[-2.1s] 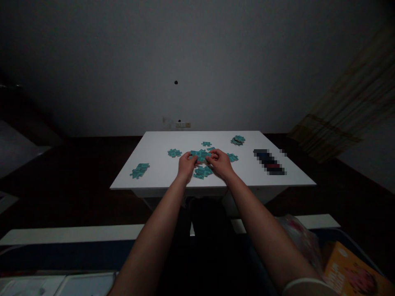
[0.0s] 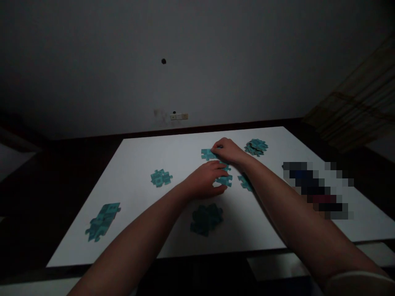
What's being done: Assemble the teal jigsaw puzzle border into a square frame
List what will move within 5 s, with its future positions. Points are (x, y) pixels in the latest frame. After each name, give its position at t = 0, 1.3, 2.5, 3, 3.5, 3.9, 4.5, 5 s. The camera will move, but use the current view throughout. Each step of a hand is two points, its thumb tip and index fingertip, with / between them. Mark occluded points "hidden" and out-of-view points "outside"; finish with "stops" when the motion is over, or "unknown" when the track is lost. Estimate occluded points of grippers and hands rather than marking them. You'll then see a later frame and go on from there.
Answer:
teal jigsaw edge piece: (225, 167) (225, 167) (221, 166) (206, 154) (206, 156) (207, 156) (211, 155) (211, 155)
left hand: (225, 188)/(231, 180) (214, 168)/(215, 158) (205, 160)/(207, 153) (202, 158)/(206, 142) (194, 155)/(201, 150) (194, 157)/(202, 153) (198, 157)/(204, 154) (199, 158)/(205, 154)
right hand: (211, 150)/(213, 153) (220, 158)/(215, 151) (221, 170)/(227, 165) (208, 152)/(206, 149) (208, 161)/(204, 153) (211, 158)/(206, 152) (212, 157)/(211, 151) (213, 156)/(210, 151)

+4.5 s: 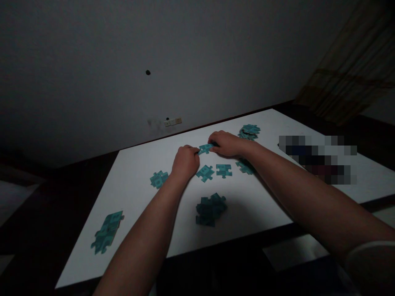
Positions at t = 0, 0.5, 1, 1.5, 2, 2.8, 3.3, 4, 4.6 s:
teal jigsaw edge piece: (206, 173) (206, 173) (206, 173) (206, 173) (206, 173) (206, 173) (206, 173) (203, 172) (203, 145)
teal jigsaw edge piece: (205, 149) (205, 149) (205, 149) (205, 149) (205, 149) (203, 149) (192, 152) stops
left hand: (195, 155)/(200, 151) (195, 155)/(201, 150) (196, 155)/(201, 149) (197, 154)/(201, 149) (195, 155)/(201, 150) (199, 154)/(203, 146) (187, 153)/(192, 149) stops
right hand: (209, 152)/(207, 147) (209, 151)/(206, 147) (210, 150)/(205, 147) (210, 149)/(206, 146) (210, 149)/(206, 146) (210, 149)/(207, 146) (209, 151)/(211, 146) (210, 178)/(199, 169) (207, 142)/(200, 139)

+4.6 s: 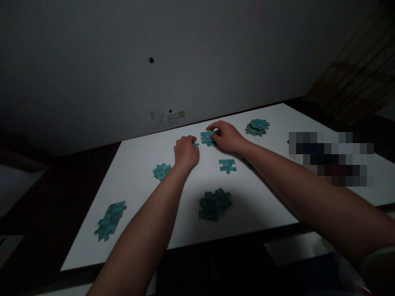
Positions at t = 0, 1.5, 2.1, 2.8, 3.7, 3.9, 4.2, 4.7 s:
teal jigsaw edge piece: (227, 166) (227, 166) (227, 166) (227, 166) (225, 165) (223, 167) (209, 142) (180, 144)
left hand: (191, 147)/(197, 140) (197, 147)/(204, 142) (198, 147)/(203, 144) (203, 146)/(204, 143) (201, 146)/(201, 139) (201, 145)/(200, 137) (199, 136)/(204, 132) (177, 142)/(180, 139)
right hand: (211, 135)/(205, 132) (215, 144)/(208, 139) (215, 143)/(208, 139) (215, 143)/(208, 139) (224, 171)/(226, 156) (213, 160)/(220, 149) (211, 139)/(206, 138) (210, 142)/(205, 141)

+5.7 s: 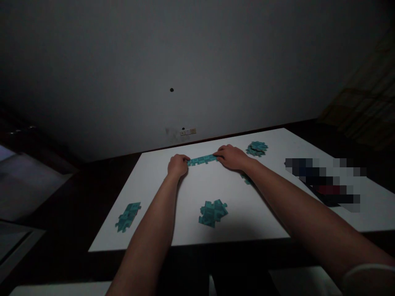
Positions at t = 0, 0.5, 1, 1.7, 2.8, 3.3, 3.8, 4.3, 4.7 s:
teal jigsaw edge piece: (188, 161) (188, 162) (188, 162) (181, 166) stops
teal jigsaw corner piece: (132, 210) (132, 210) (132, 210) (132, 210) (132, 210) (135, 211) (134, 203) (172, 167) (175, 166)
right hand: (217, 157)/(212, 156) (217, 157)/(212, 155) (217, 158)/(213, 156) (212, 165)/(207, 158) (216, 163)/(219, 154) (216, 163)/(219, 156) (217, 165)/(214, 166) stops

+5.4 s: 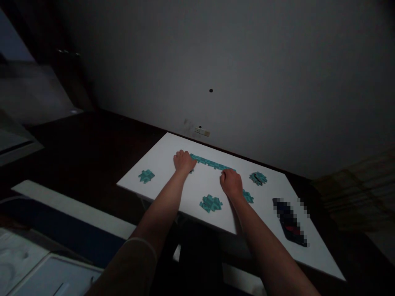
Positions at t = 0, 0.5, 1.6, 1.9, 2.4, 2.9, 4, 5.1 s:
teal jigsaw corner piece: (191, 156) (185, 157) (181, 185) (182, 186) (191, 187) (193, 192) stops
teal jigsaw corner piece: hidden hidden (147, 175) (147, 175) (147, 175) (147, 175) (167, 175) (176, 177)
left hand: (194, 159)/(189, 156) (187, 161)/(183, 157) (179, 192)/(178, 183) (179, 192)/(180, 182) (186, 184)/(193, 178) (191, 185)/(199, 183) (172, 178)/(171, 169) (172, 177)/(177, 168)
right hand: (224, 174)/(221, 174) (224, 174)/(219, 177) (225, 175)/(224, 175) (225, 175)/(224, 175) (226, 174)/(223, 174) (226, 176)/(222, 174) (222, 180)/(219, 183) (223, 180)/(220, 183)

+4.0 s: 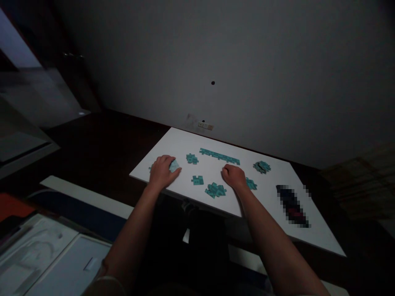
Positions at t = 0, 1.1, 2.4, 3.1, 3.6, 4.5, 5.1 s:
teal jigsaw corner piece: (173, 166) (182, 168) (185, 175) stops
teal jigsaw corner piece: (152, 169) (152, 169) (152, 169) (155, 170) (154, 168) (196, 146) (196, 147)
left hand: (177, 169)/(176, 161) (177, 168)/(182, 160) (184, 171)/(186, 169) (159, 173)/(156, 168) (157, 174)/(157, 167) (198, 148)/(197, 146) (200, 149)/(199, 150)

